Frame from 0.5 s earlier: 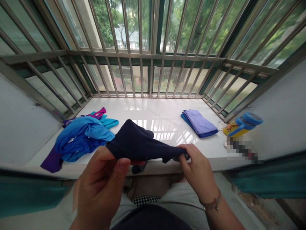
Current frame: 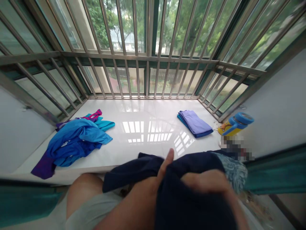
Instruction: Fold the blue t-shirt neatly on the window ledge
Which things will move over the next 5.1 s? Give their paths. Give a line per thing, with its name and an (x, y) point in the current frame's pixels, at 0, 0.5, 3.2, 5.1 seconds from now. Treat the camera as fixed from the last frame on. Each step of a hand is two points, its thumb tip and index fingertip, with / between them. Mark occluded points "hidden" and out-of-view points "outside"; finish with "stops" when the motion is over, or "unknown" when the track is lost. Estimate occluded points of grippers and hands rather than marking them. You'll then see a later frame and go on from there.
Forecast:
dark navy garment: (184, 179) (97, 139) (83, 140) (83, 140)
lavender t-shirt: (196, 122) (196, 122) (155, 169) (136, 171)
right hand: (194, 197)/(185, 184) (180, 142)/(180, 139) (193, 164)/(181, 157) (172, 155)/(161, 151)

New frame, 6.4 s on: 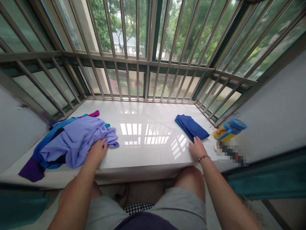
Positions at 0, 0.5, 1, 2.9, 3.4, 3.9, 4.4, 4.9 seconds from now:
lavender t-shirt: (79, 141) (117, 138) stops
royal blue polo shirt with striped collar: (193, 128) (196, 135) (167, 179) (245, 177) (151, 162) (71, 149) stops
turquoise blue t-shirt: (177, 121) (177, 121) (177, 121) (177, 121) (177, 121) (177, 121) (184, 136) (158, 164)
left hand: (107, 143)/(106, 138) (143, 151)/(145, 146) (148, 171)/(146, 170) (182, 214)/(183, 202) unknown
right hand: (190, 142)/(193, 137) (199, 137)/(201, 125) (190, 152)/(185, 140) unknown

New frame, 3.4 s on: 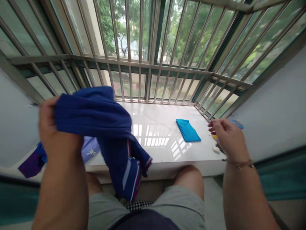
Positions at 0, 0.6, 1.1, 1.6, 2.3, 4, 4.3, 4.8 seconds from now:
royal blue polo shirt with striped collar: (153, 157) (79, 144) stops
turquoise blue t-shirt: (188, 130) (188, 130) (187, 129) (170, 148) (161, 164) hidden hidden (126, 167)

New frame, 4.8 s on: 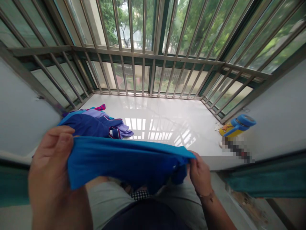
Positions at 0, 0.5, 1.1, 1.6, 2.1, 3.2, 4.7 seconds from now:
lavender t-shirt: (125, 130) (125, 130) (125, 130) (131, 114) stops
royal blue polo shirt with striped collar: (91, 127) (91, 127) (91, 127) (78, 127) (103, 131) stops
turquoise blue t-shirt: (129, 161) (164, 172) (88, 129) (99, 115) stops
left hand: (80, 154)/(94, 140) (161, 171)/(164, 170) (96, 134)/(78, 129) (107, 120)/(97, 118) (120, 140)/(119, 135) (116, 139)/(117, 136) (116, 139)/(118, 137)
right hand: (189, 155)/(183, 152) outside/(134, 220) (173, 150)/(172, 145) (176, 143)/(177, 139) (177, 143)/(176, 138) (177, 142)/(177, 138) (178, 142)/(179, 138)

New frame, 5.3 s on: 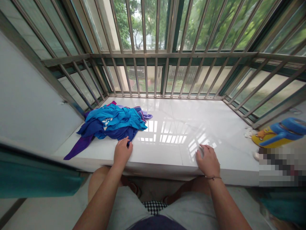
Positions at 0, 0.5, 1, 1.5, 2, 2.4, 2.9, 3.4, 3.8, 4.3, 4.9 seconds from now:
left hand: (130, 143)/(131, 141) (130, 143)/(131, 140) (130, 143)/(131, 140) (130, 143)/(131, 140) (130, 143)/(131, 140) (130, 143)/(130, 140) (130, 143)/(131, 140) (156, 178)/(159, 175) (162, 189)/(165, 187) (161, 184)/(160, 184) (161, 184)/(160, 184)
right hand: (199, 150)/(199, 145) (198, 151)/(199, 145) (198, 151)/(199, 145) (199, 151)/(199, 146) (199, 151)/(199, 146) (198, 151)/(199, 146) (199, 150)/(199, 146) (169, 194)/(164, 190) (165, 191)/(158, 184) (164, 193)/(158, 181) (167, 190)/(158, 181)

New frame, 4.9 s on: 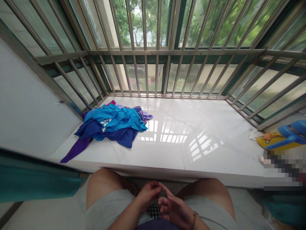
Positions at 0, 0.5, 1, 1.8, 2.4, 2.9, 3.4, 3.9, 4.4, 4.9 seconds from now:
left hand: (161, 188)/(160, 188) (161, 189)/(160, 189) (160, 190)/(158, 189) (163, 194)/(158, 198) (136, 142)/(136, 144) (127, 118)/(124, 116) (129, 130)/(129, 124) (130, 137)/(132, 134) stops
right hand: (168, 196)/(159, 185) (168, 195)/(158, 186) (168, 193)/(160, 184) (167, 187)/(164, 191) (166, 189)/(162, 191) (166, 189)/(162, 192) (165, 189)/(161, 195) (164, 191)/(161, 196) (165, 192)/(162, 196) (163, 190)/(161, 191)

